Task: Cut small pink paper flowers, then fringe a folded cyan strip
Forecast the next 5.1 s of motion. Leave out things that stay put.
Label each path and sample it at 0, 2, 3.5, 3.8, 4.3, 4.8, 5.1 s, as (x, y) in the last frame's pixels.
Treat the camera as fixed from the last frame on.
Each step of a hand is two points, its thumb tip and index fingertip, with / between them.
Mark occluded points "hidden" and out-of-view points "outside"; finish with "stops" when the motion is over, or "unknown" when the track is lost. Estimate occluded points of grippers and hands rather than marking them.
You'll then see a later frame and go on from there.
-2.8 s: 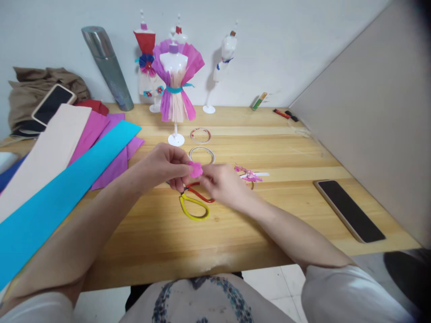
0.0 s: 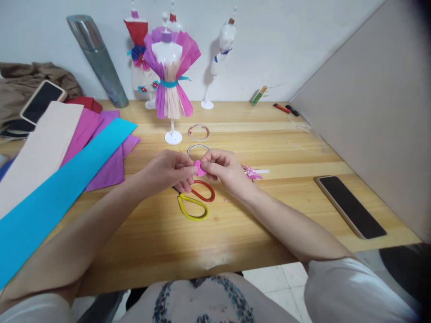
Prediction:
small pink paper flower: (199, 168) (196, 163) (182, 137) (189, 145) (185, 143) (188, 148) (188, 149)
scissors with red and yellow handles: (191, 196) (191, 196) (205, 163) (214, 157) (203, 173) (204, 174) (205, 175)
left hand: (200, 175)/(195, 179) (201, 173)/(200, 168) (188, 142)/(179, 155) (196, 150)/(187, 157) (192, 144)/(187, 153) (193, 148)/(190, 155) (192, 150)/(187, 157)
right hand: (199, 165)/(204, 169) (195, 166)/(202, 169) (196, 176)/(192, 158) (209, 160)/(204, 152) (196, 176)/(187, 170) unknown

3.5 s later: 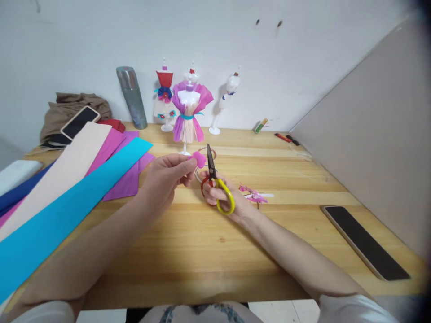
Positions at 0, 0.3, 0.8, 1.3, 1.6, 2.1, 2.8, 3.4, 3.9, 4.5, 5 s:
small pink paper flower: (199, 159) (202, 165) (199, 163) (201, 168) stops
scissors with red and yellow handles: (215, 182) (224, 177) (214, 190) (215, 192) (215, 193) (215, 192) stops
right hand: (207, 193)/(202, 177) (219, 179)/(213, 172) (208, 193)/(197, 187) unknown

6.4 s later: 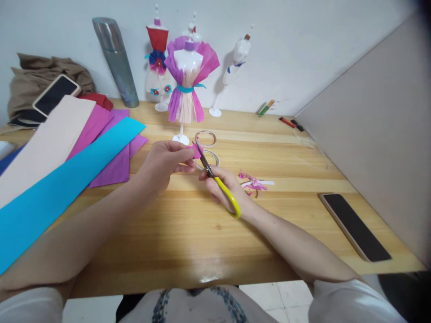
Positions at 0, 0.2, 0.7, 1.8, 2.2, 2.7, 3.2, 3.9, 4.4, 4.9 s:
right hand: (197, 180)/(206, 185) (198, 179)/(207, 184) (203, 179)/(206, 184) stops

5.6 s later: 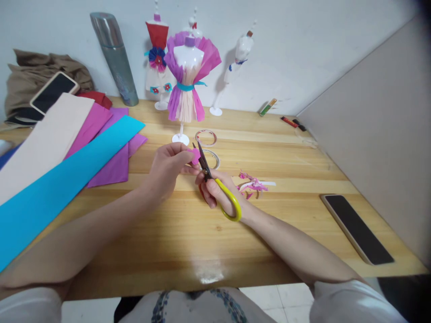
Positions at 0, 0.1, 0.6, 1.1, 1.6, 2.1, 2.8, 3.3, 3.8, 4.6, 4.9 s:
small pink paper flower: (195, 156) (195, 156) (193, 156) (191, 157) (193, 149) stops
left hand: (200, 155)/(196, 161) (199, 155)/(195, 161) (198, 156)/(193, 160) (195, 156)/(192, 161) (193, 139)/(193, 155) (207, 151)/(194, 158) (195, 154)/(188, 158) (192, 154)/(187, 158) (197, 143)/(188, 156) (198, 156)/(191, 162) (202, 155)/(191, 158)
right hand: (206, 181)/(203, 191) (206, 181)/(204, 191) (206, 181)/(206, 190) (200, 183)/(208, 189) (202, 177)/(207, 184) (204, 175)/(208, 185) (204, 180)/(209, 186) (200, 182)/(208, 185) (199, 180)/(209, 184) (198, 182)/(205, 185) (200, 182)/(203, 184)

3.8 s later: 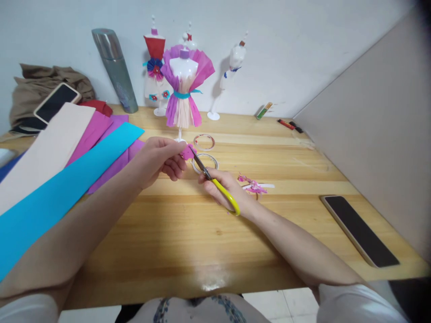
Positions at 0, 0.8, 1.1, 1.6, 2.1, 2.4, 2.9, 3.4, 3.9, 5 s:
small pink paper flower: (189, 152) (188, 155) (188, 153) (189, 154) (190, 155) (190, 154) (188, 152) (202, 173) (202, 176) (202, 176)
scissors with red and yellow handles: (211, 179) (210, 181) (211, 180) (212, 181) (210, 181) (211, 180) (211, 179) (233, 167) (222, 171) (223, 171)
left hand: (193, 148)/(185, 161) (195, 160)/(188, 167) (199, 160)/(188, 163) (199, 159)/(188, 163) (196, 162)/(191, 167) (197, 157)/(189, 165) (198, 155)/(187, 164) (204, 177)/(199, 183) (204, 183)/(199, 188) (201, 181)/(198, 188)
right hand: (197, 184)/(207, 188) (196, 186)/(204, 189) (197, 187)/(201, 188) (201, 185)/(197, 186) (197, 187)/(199, 187) (203, 183)/(198, 186) (205, 182)/(197, 184) (208, 170)/(212, 159) (199, 180)/(205, 164) (203, 174)/(207, 164)

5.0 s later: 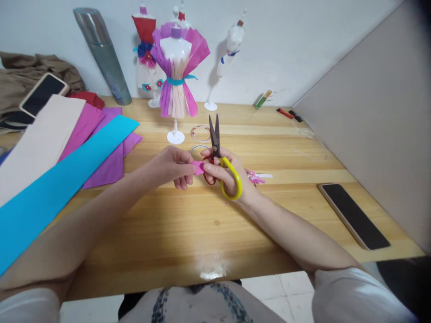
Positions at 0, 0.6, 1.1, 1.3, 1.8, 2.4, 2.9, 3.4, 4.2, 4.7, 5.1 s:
small pink paper flower: (199, 168) (197, 176) (196, 174) (195, 172) (198, 172) (201, 160) (200, 165) (200, 168) (197, 173) (183, 172) (191, 174)
scissors with red and yellow handles: (220, 161) (214, 165) (221, 164) (220, 162) (221, 163) (226, 160) (225, 160) (227, 158) (217, 165) (196, 195) (196, 204)
left hand: (198, 173)/(194, 180) (202, 175)/(192, 181) (199, 179)/(191, 181) (198, 176)/(192, 179) (206, 170)/(193, 178) (209, 166)/(202, 166) (202, 171)/(200, 170) (204, 172)/(199, 174) (202, 178)/(196, 181) (187, 181)/(178, 183) (197, 183)/(187, 184)
right hand: (199, 165)/(203, 155) (191, 177)/(200, 164) (197, 172)/(201, 159) (200, 168)/(202, 158) (200, 170)/(203, 158) (203, 163)/(209, 152) (199, 163)/(210, 151) (200, 165)/(209, 151) (194, 171)/(201, 159) (194, 197)/(188, 183) (195, 178)/(194, 180)

